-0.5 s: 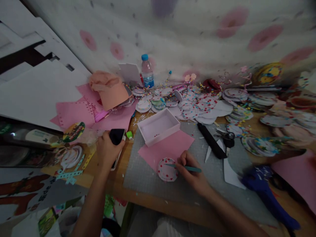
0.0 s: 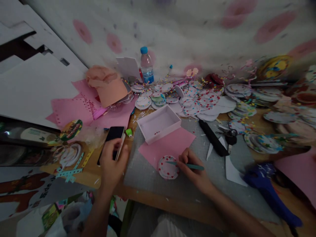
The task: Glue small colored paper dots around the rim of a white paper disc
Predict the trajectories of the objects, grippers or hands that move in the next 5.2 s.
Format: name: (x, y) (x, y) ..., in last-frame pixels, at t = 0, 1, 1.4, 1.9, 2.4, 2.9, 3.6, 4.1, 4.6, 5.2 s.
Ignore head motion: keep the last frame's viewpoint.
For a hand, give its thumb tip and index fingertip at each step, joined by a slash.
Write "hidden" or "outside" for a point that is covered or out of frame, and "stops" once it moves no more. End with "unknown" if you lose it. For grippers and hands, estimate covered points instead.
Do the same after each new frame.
teal tweezers: (188, 165) (186, 164) (186, 163) (187, 165) (187, 172) (188, 178) (191, 176) (193, 174) (190, 170) (197, 169)
left hand: (126, 146)/(123, 140) (174, 168)/(175, 156) (174, 167)/(176, 159) (171, 165)/(175, 159) (170, 161)/(173, 158) (171, 158)/(169, 158) (168, 156)/(168, 156) (167, 154)/(166, 155) (167, 155)/(167, 156) (170, 160)/(168, 151)
right hand: (179, 161)/(187, 165) (179, 159)/(187, 162) (178, 160)/(186, 162) (178, 160)/(187, 162) (178, 167)/(186, 169) (180, 174)/(187, 176) (182, 172)/(190, 173) (184, 169)/(193, 173) (181, 165)/(190, 168) (191, 163)/(195, 164)

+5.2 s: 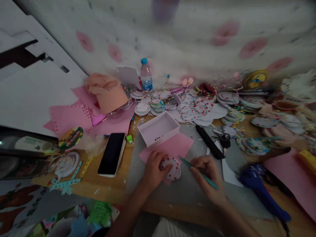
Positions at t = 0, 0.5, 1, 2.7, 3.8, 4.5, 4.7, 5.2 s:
white paper disc with red dots: (171, 169) (166, 171) (170, 162) stops
teal tweezers: (198, 172) (202, 207) (206, 205) (166, 177) stops
blue hot glue gun: (260, 188) (260, 188) (260, 188) hidden (205, 182) stops
left hand: (171, 165)/(169, 156) (158, 174)/(161, 166) (169, 175)/(164, 156) (170, 175)/(165, 184) (171, 179)/(168, 187) stops
right hand: (193, 167)/(197, 168) (193, 204)/(194, 203) (206, 203)/(207, 199) unknown

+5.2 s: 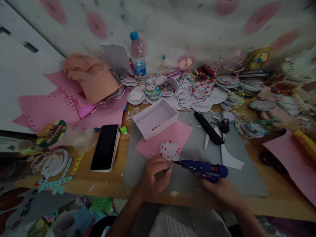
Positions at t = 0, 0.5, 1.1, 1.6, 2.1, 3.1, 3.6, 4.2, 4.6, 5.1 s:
teal tweezers: (167, 170) (167, 170) (162, 179) (182, 196) (195, 167) (191, 146) (190, 147) stops
blue hot glue gun: (205, 169) (204, 169) (259, 167) stops
left hand: (171, 171)/(167, 178) (171, 171)/(167, 178) (169, 171)/(164, 179) (181, 172)/(178, 188) (166, 161)/(170, 173) (174, 157)/(170, 142) (174, 157)/(170, 142) (169, 158)/(171, 142) (166, 154)/(171, 143) (166, 153)/(171, 142)
right hand: (199, 174)/(195, 170) (199, 174)/(196, 167) (254, 175)/(261, 165) (186, 190)/(188, 197) (180, 157)/(188, 164) (181, 144)/(188, 148) (181, 145)/(188, 148) stops

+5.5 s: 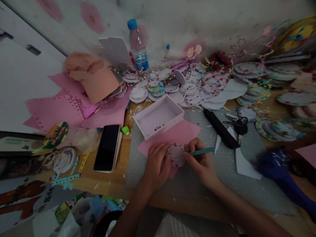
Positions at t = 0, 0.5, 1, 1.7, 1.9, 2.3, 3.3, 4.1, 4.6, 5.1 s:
white paper disc with red dots: (176, 155) (175, 156) (176, 156) (176, 156) (176, 156) (176, 155) (175, 155) (174, 155) (174, 163) (176, 162)
teal tweezers: (196, 153) (196, 152) (195, 152) (199, 155) (198, 153) (196, 153) (195, 153) (203, 145) (197, 147) (198, 144)
left hand: (169, 157)/(174, 146) (170, 156)/(174, 146) (169, 157)/(174, 146) (172, 156)/(175, 146) (170, 156)/(172, 145) (165, 157)/(170, 156) (168, 158)/(172, 154) (169, 156)/(170, 149) (165, 164)/(168, 168) (173, 159)/(166, 167)
right hand: (184, 151)/(193, 154) (185, 150)/(194, 154) (185, 150)/(193, 153) (187, 152)/(194, 156) (186, 151)/(194, 155) (185, 151)/(192, 153) (184, 150)/(192, 153) (193, 142)/(202, 146) (197, 139)/(204, 148) (199, 136)/(207, 147)

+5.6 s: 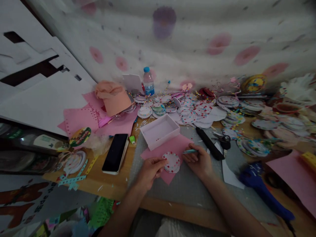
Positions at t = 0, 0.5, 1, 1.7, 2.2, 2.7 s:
teal tweezers: (189, 151) (190, 152) (201, 151) (191, 157) (190, 158) (193, 160)
left hand: (170, 161)/(167, 165) (172, 161)/(166, 168) (165, 153)/(163, 163) (169, 159)/(168, 159) (169, 158)/(167, 157) (167, 157)/(168, 161)
right hand: (191, 145)/(198, 156) (190, 145)/(197, 155) (188, 148)/(187, 153) (174, 156)/(176, 161) stops

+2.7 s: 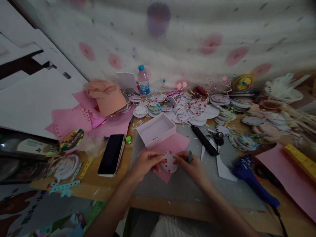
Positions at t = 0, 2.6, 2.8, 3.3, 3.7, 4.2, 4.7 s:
right hand: (173, 155)/(174, 159) (160, 191)/(154, 192) (160, 190)/(154, 193) (160, 191)/(154, 192) (161, 192)/(154, 193) (178, 165)/(175, 160) (176, 164)/(175, 163)

